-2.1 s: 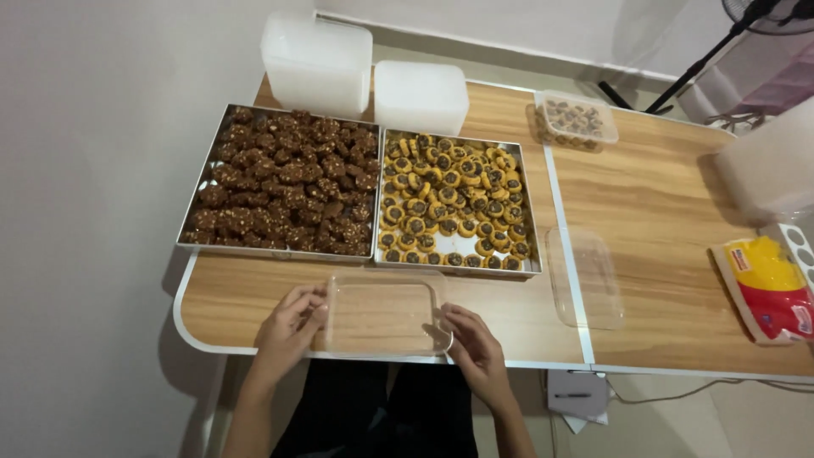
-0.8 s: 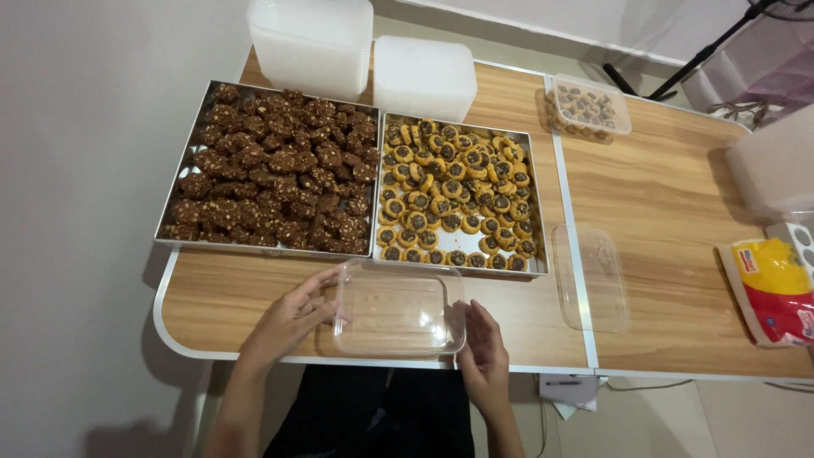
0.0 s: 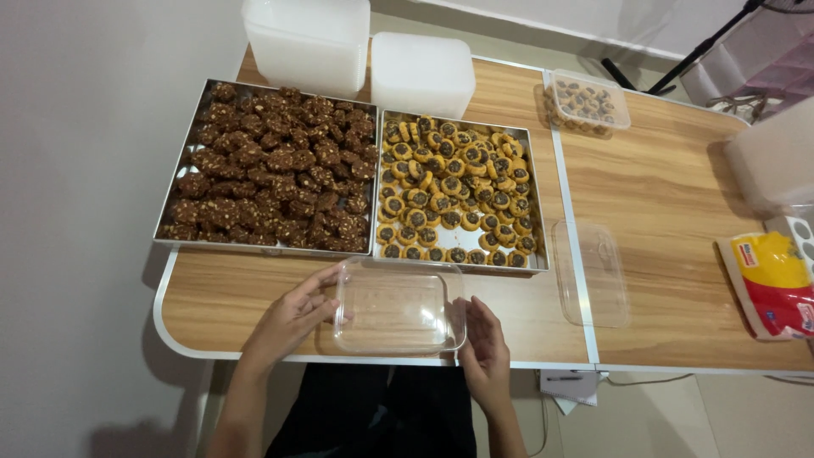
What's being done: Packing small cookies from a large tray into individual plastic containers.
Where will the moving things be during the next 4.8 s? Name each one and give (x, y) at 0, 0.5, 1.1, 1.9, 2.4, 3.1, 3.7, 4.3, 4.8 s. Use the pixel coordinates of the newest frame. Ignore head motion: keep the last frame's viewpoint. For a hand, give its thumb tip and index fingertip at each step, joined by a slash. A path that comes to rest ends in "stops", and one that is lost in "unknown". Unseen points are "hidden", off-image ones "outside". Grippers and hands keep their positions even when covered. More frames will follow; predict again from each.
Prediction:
right hand: (460, 341)/(471, 300) (459, 342)/(472, 299) (487, 314)/(500, 283) (445, 186)/(445, 168) (450, 196)/(451, 180) (477, 218)/(481, 202) (409, 215)/(405, 196) (399, 215)/(396, 196) (396, 222)/(390, 189)

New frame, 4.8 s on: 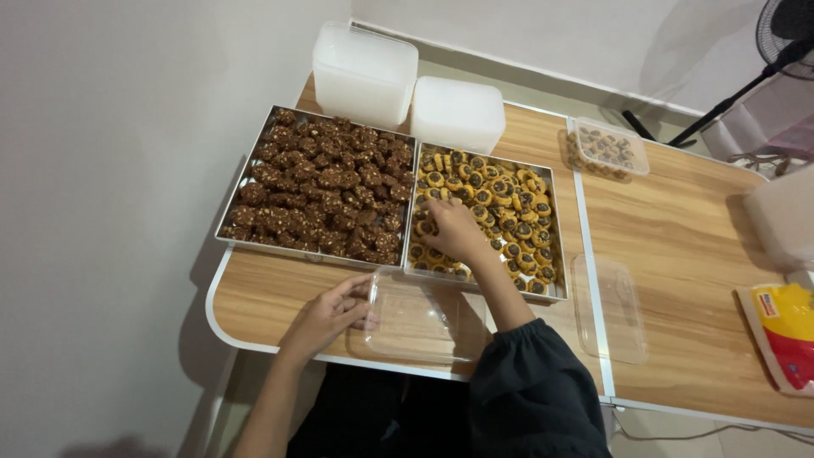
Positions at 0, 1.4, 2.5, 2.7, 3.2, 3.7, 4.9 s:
round yellow cookie with chocolate center: hidden hidden (481, 209) (466, 238) (397, 287) stops
left hand: (367, 308)/(372, 279) (376, 305)/(382, 276) (370, 303)/(367, 307) (369, 300)/(368, 303) (374, 301)/(371, 300) (375, 301)/(372, 301) (376, 301)/(375, 306)
right hand: (428, 242)/(424, 211) (467, 216)/(488, 207) (470, 215)/(489, 215) (454, 254)/(462, 241) (391, 304)/(405, 284) (391, 302)/(408, 290) (556, 283)/(554, 257)

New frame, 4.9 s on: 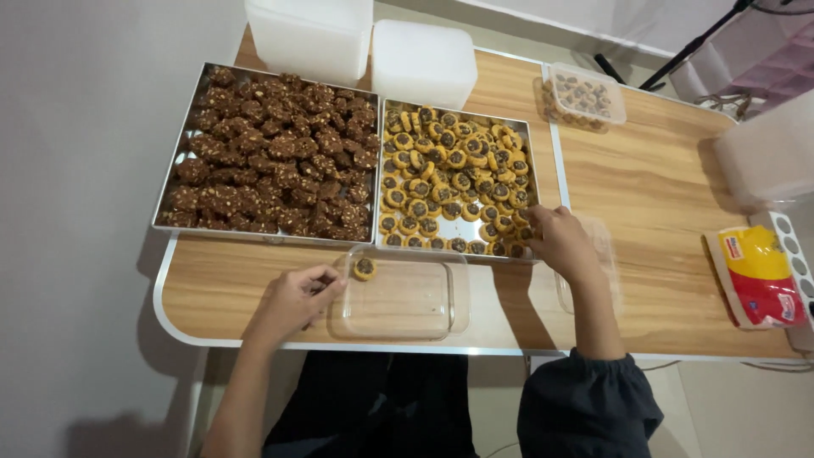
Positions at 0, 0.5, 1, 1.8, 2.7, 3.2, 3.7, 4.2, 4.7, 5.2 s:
round yellow cookie with chocolate center: hidden hidden (478, 157) (405, 276) (393, 271) stops
right hand: (531, 247)/(529, 220) (487, 156)/(489, 150) (467, 169)/(479, 161) (403, 293)/(408, 266) (392, 288)/(406, 276) (390, 287)/(402, 277) (389, 287)/(401, 278) (398, 294)/(411, 280) (486, 208)/(495, 200) (479, 151)/(480, 143)

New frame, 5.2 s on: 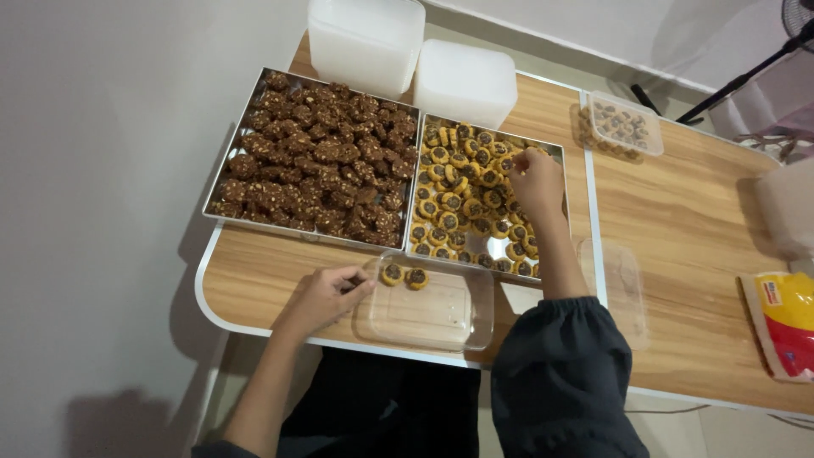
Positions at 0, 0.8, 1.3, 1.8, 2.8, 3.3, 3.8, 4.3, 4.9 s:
round yellow cookie with chocolate center: hidden hidden (455, 139) (459, 157) (440, 287) stops
right hand: (514, 173)/(515, 165) (450, 166)/(462, 156) (453, 159)/(465, 147) (458, 167)/(472, 133) (434, 302)/(452, 279) (440, 302)/(456, 281) (559, 253)/(574, 246) (489, 224)/(498, 216) (461, 221)/(483, 212)

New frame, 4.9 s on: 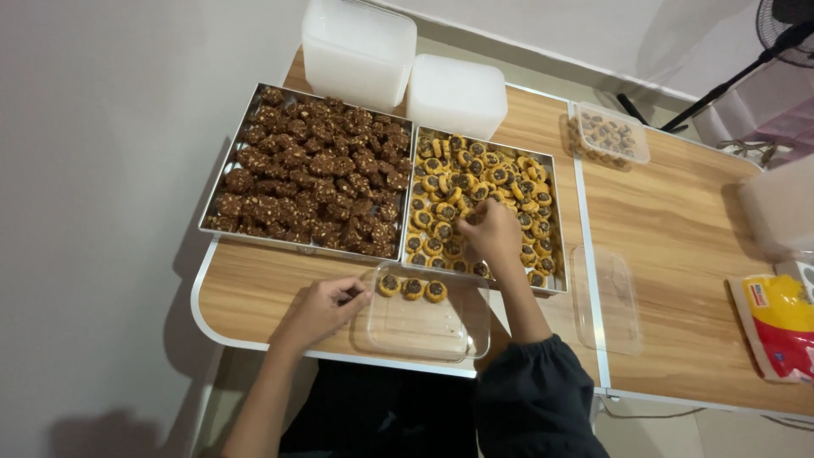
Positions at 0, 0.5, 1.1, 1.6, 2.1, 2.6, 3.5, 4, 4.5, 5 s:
round yellow cookie with chocolate center: (472, 219) (460, 301) (460, 297) stops
right hand: (456, 227)/(478, 218) (454, 319)/(467, 300) (477, 311)/(479, 300) (463, 309)/(470, 299) (445, 305)/(444, 292) (441, 304)/(441, 293) (506, 192)/(513, 181) (486, 170)/(507, 174) (482, 154)/(502, 158) (500, 140)/(516, 143)

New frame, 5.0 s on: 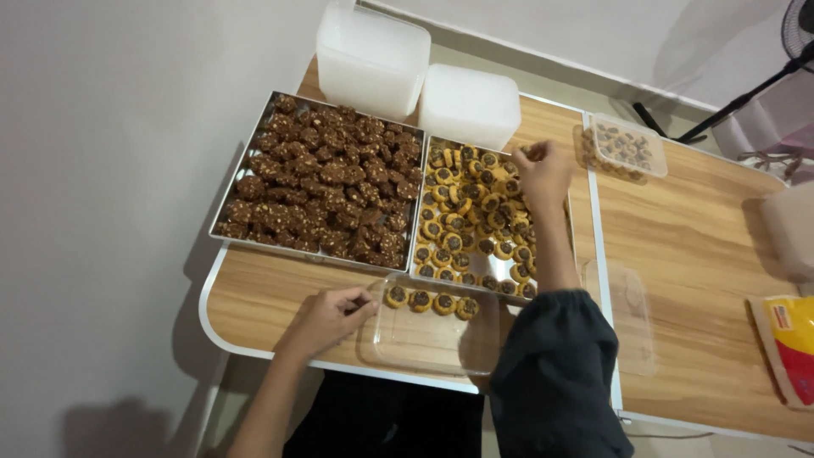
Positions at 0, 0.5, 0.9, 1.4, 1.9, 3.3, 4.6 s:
round yellow cookie with chocolate center: (525, 154) (409, 325) (397, 324) (393, 318) stops
right hand: (513, 156)/(529, 159) (399, 341)/(412, 318) (386, 340)/(401, 316) (393, 332)/(406, 319) (479, 262)/(484, 247) (475, 257)/(471, 234) (459, 312)/(465, 279)

